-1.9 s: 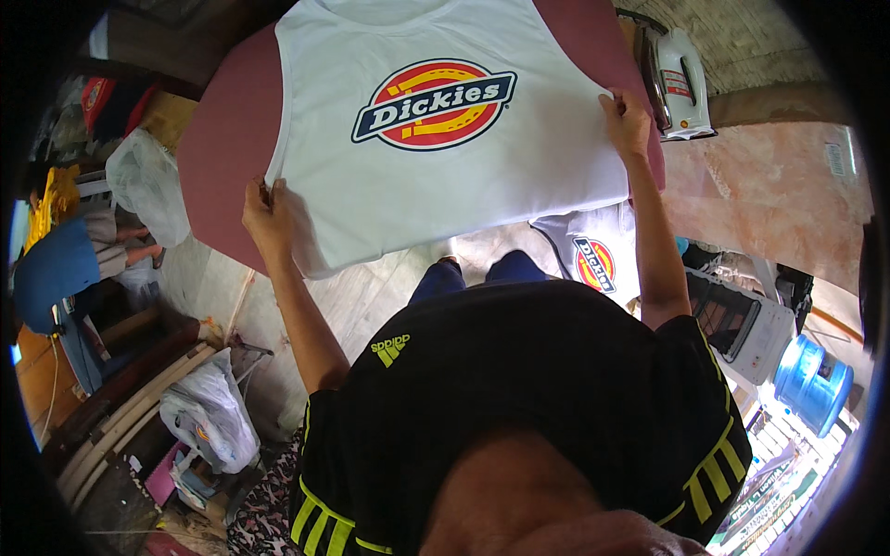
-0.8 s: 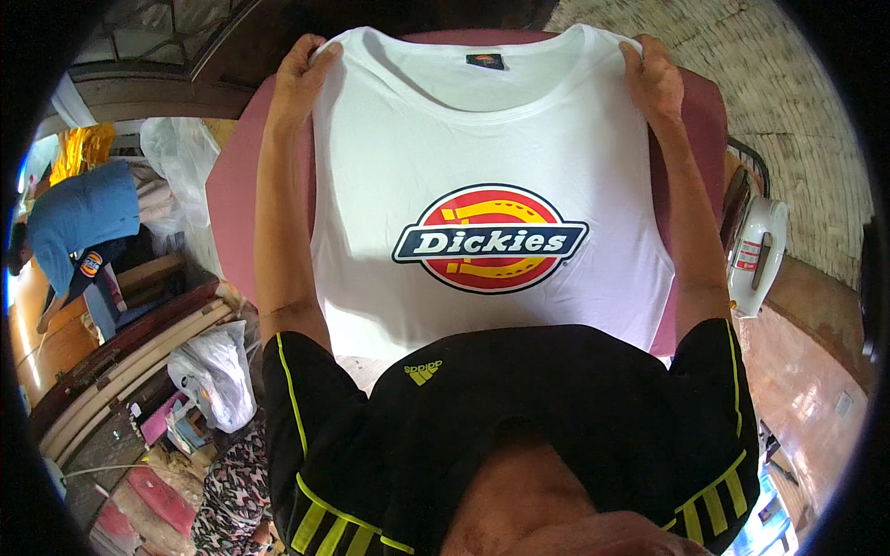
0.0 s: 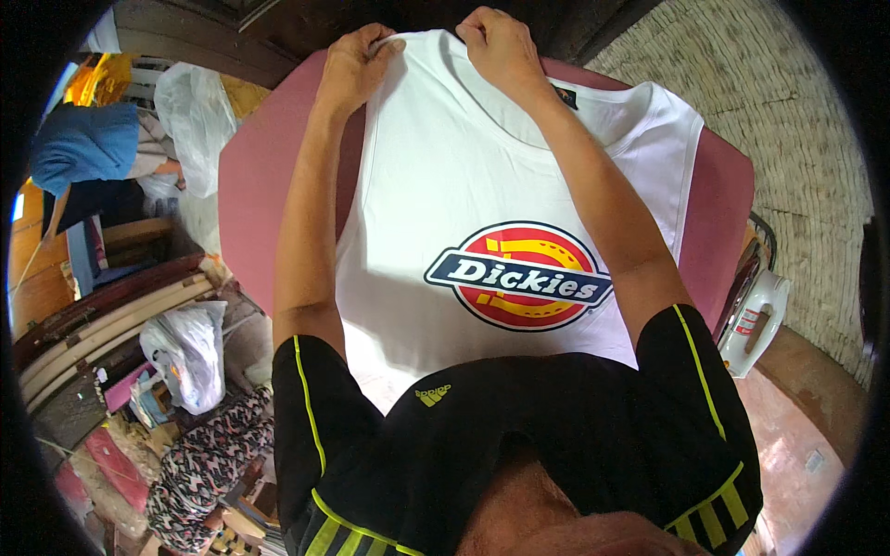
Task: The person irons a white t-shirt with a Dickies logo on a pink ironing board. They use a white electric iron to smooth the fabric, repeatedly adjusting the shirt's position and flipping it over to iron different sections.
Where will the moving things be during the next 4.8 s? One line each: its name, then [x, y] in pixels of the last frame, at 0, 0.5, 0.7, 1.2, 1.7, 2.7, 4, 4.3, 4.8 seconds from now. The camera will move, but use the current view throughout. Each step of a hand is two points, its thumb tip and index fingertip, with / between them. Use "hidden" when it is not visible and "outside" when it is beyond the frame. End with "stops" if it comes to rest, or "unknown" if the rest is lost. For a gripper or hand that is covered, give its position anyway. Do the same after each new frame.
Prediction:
white electric iron: [751, 322] [751, 322] [751, 322] [751, 322] [751, 322] [733, 351] [610, 346] [632, 324] [633, 355]
left hand: [405, 44]/[398, 40] [351, 137]/[336, 132] [339, 254]/[328, 250] [398, 282]/[378, 245] [547, 340]/[565, 289] [541, 321]/[535, 274] [530, 319]/[547, 288] stops
right hand: [460, 28]/[465, 26] [443, 35]/[446, 33] [443, 35]/[447, 31] [538, 155]/[544, 114] [640, 311]/[673, 289] [753, 346]/[751, 345] [635, 351]/[644, 353] [661, 324]/[674, 322] [655, 359]/[666, 353]

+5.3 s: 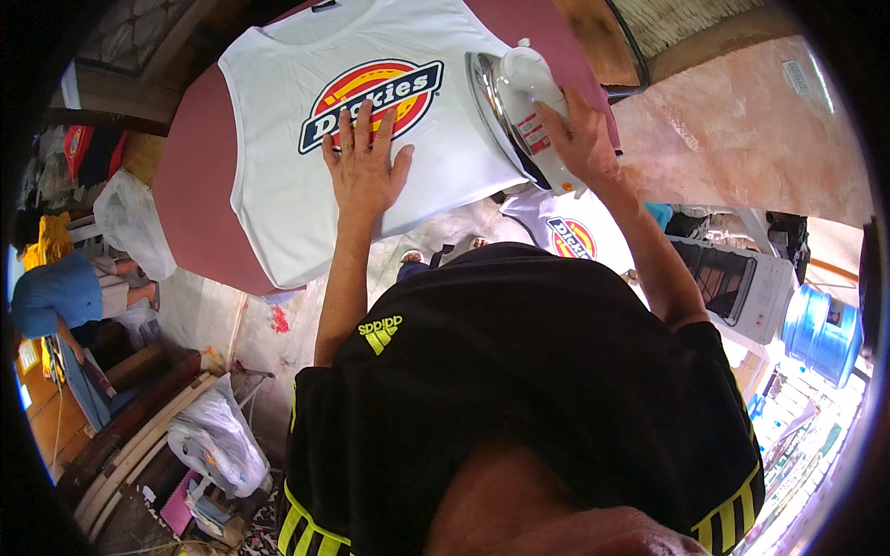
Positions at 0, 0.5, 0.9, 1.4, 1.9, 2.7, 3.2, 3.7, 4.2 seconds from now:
white Dickies sleeveless shirt: [373, 107] [373, 107] [373, 107] [373, 107] [371, 115] [363, 116] [364, 113] [419, 106] [423, 113]
white electric iron: [524, 120] [486, 34] [517, 89] [503, 149] [439, 170] [286, 220] [277, 250] [313, 253] [224, 207]
left hand: [407, 149]/[391, 110] [408, 150]/[393, 115] [406, 145]/[391, 108] [332, 185]/[279, 184] [249, 203]/[237, 215] [254, 200]/[251, 201] [251, 199]/[251, 209] [258, 52]/[248, 38] [259, 37]/[253, 40]
right hand: [535, 108]/[554, 99] outside [514, 64]/[528, 57] [512, 147]/[515, 119] [456, 172]/[454, 138] [289, 226]/[313, 195] [282, 263]/[298, 232] [319, 258]/[349, 246] [238, 224]/[239, 209]

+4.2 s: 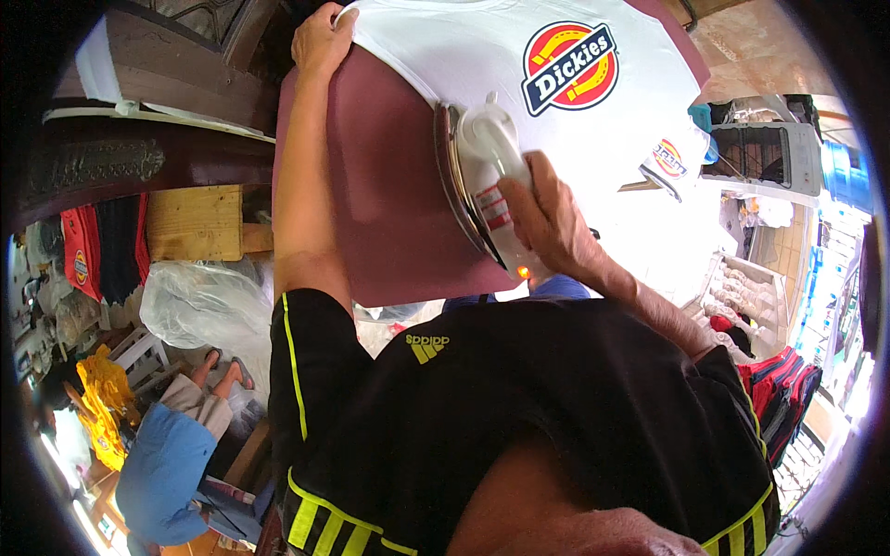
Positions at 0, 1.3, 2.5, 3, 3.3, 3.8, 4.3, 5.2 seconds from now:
white Dickies sleeveless shirt: [569, 68] [567, 74] [551, 69] [568, 68] [568, 68] [568, 68] [568, 68] [545, 64]
white electric iron: [487, 188] [497, 190] [620, 184] [656, 104] [653, 67] [703, 53] outside outside
left hand: [349, 11]/[336, 19] [341, 18]/[330, 25] [341, 17]/[328, 21] [565, 155]/[538, 104] [568, 159]/[536, 116] [557, 163]/[523, 124] [528, 167]/[498, 148] [472, 213]/[459, 228]
right hand: [504, 205]/[499, 187] [512, 215]/[507, 173] [645, 198]/[649, 174] [679, 95]/[677, 89] [669, 58]/[669, 49] [722, 34]/[719, 46] outside [662, 61]/[662, 60]

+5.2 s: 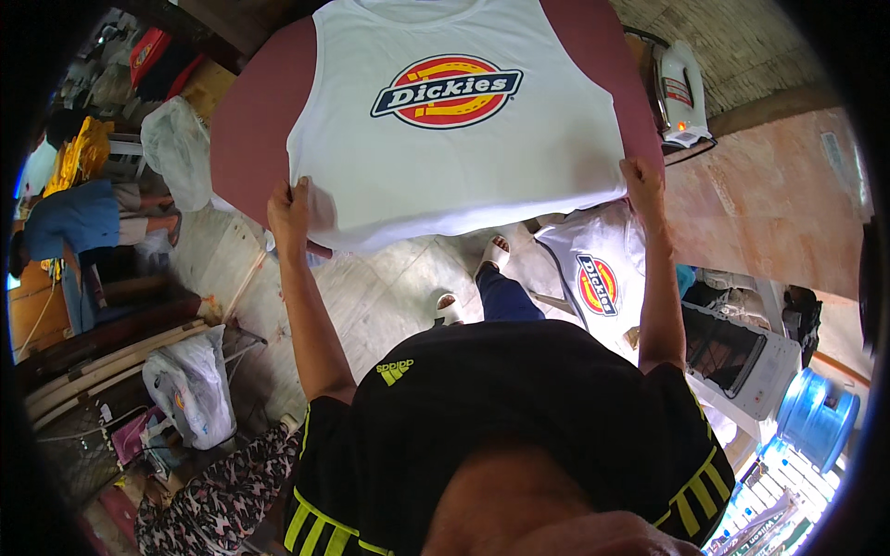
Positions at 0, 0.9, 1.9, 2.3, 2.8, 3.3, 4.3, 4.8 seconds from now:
white Dickies sleeveless shirt: [446, 95] [448, 153] [452, 149] stops
left hand: [307, 177]/[301, 187] [370, 77]/[359, 55] [511, 97]/[518, 64] [507, 46]/[511, 17] [417, 85]/[362, 55] [401, 63]/[355, 41] [394, 56]/[350, 39] [395, 59]/[350, 41]
right hand: [620, 163]/[625, 165] [488, 64]/[484, 51] [513, 11]/[508, 7] [524, 38]/[526, 16] [492, 60]/[501, 28] [476, 111]/[441, 80] [676, 80]/[692, 68] [685, 75]/[686, 89]

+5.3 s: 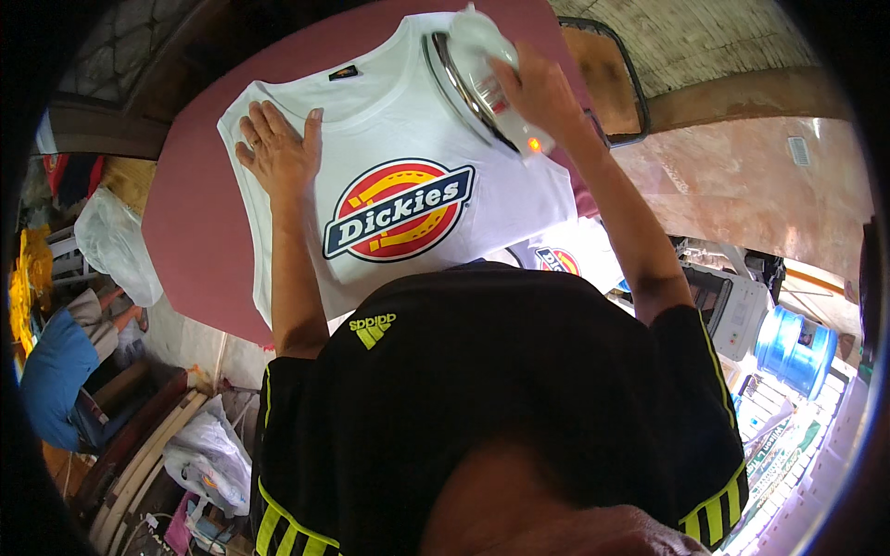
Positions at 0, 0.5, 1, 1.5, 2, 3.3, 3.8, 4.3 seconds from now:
white electric iron: [484, 81] [485, 68] [469, 87] [453, 97] [415, 118] [306, 144] [286, 138] [277, 121]
left hand: [319, 112]/[263, 103] [324, 112]/[269, 101] [316, 114]/[264, 100] [294, 117]/[255, 106] [273, 116]/[249, 97] [240, 126]/[249, 98] [233, 119]/[234, 97] [219, 117]/[216, 107]
right hand: [489, 63]/[505, 58] [497, 45]/[518, 37] [474, 60]/[487, 50] [467, 84]/[474, 59] [419, 96]/[425, 66] [304, 130]/[317, 97] [291, 126]/[306, 97] [268, 94]/[292, 72]

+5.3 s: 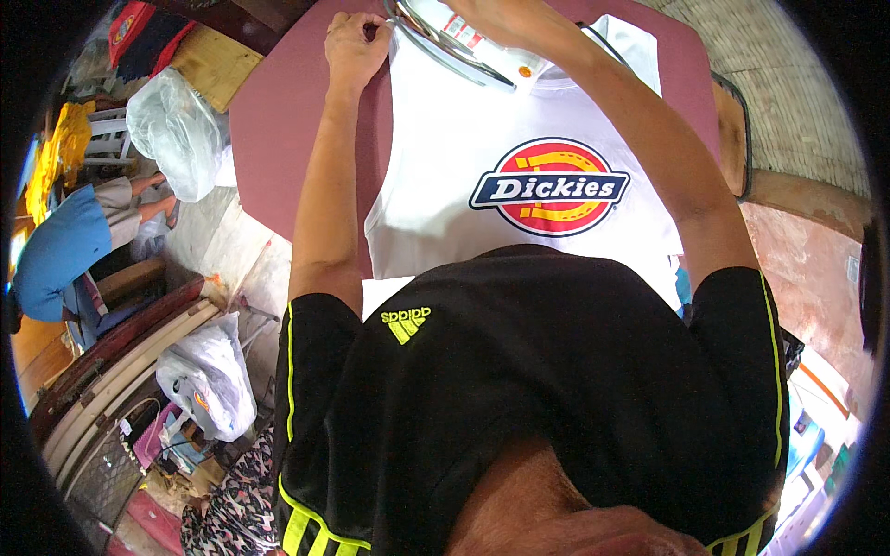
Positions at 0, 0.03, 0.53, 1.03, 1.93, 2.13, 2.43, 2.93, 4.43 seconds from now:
white electric iron: [459, 35] [462, 37] [480, 36] [490, 51] [458, 89] [447, 120] [413, 196] [381, 184] [554, 91]
left hand: [390, 26]/[379, 21] [389, 27]/[378, 21] [384, 26]/[375, 25] [380, 24]/[377, 25] [370, 221]/[357, 235] [362, 223]/[361, 237] [348, 244]/[343, 241] [588, 179]/[594, 155] [411, 101]/[401, 74]
right hand: outside [451, 3]/outside outside [480, 15]/[504, 8] [459, 62]/[454, 45] [448, 102]/[442, 78] [410, 180]/[404, 150] [340, 186]/[333, 149] [569, 72]/[565, 52]

